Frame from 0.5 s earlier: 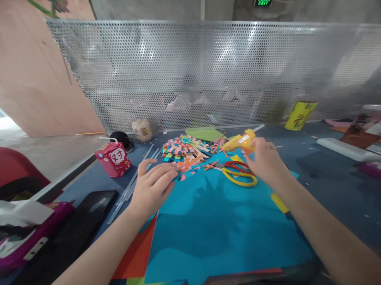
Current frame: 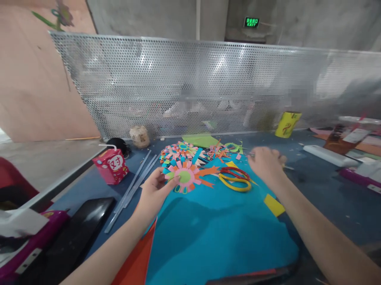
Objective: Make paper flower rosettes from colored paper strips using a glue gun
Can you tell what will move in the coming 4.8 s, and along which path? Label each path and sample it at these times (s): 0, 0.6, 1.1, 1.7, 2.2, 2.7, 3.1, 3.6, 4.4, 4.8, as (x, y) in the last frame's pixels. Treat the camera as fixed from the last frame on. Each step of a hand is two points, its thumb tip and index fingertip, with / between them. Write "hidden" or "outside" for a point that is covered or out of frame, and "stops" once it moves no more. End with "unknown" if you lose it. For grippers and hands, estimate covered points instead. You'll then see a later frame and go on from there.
multicolored paper rosette with green center: (185, 177) (188, 178) (188, 182) (184, 183) (185, 185) (186, 186) (187, 185) (187, 184) stops
left hand: (180, 177)/(174, 174) (179, 183)/(175, 177) (177, 192)/(182, 189) (169, 197)/(178, 197) (168, 200)/(178, 199) (170, 201)/(178, 204) (169, 201)/(177, 201) (172, 199)/(179, 198) (186, 183)/(180, 180) (186, 182)/(179, 183)
right hand: (250, 156)/(253, 154) (209, 173)/(204, 163) (209, 178)/(203, 164) (207, 186)/(201, 180) (209, 186)/(203, 180) (212, 187)/(205, 183) (212, 186)/(204, 183) (211, 184)/(204, 181) (208, 173)/(210, 158) (208, 173)/(209, 160)

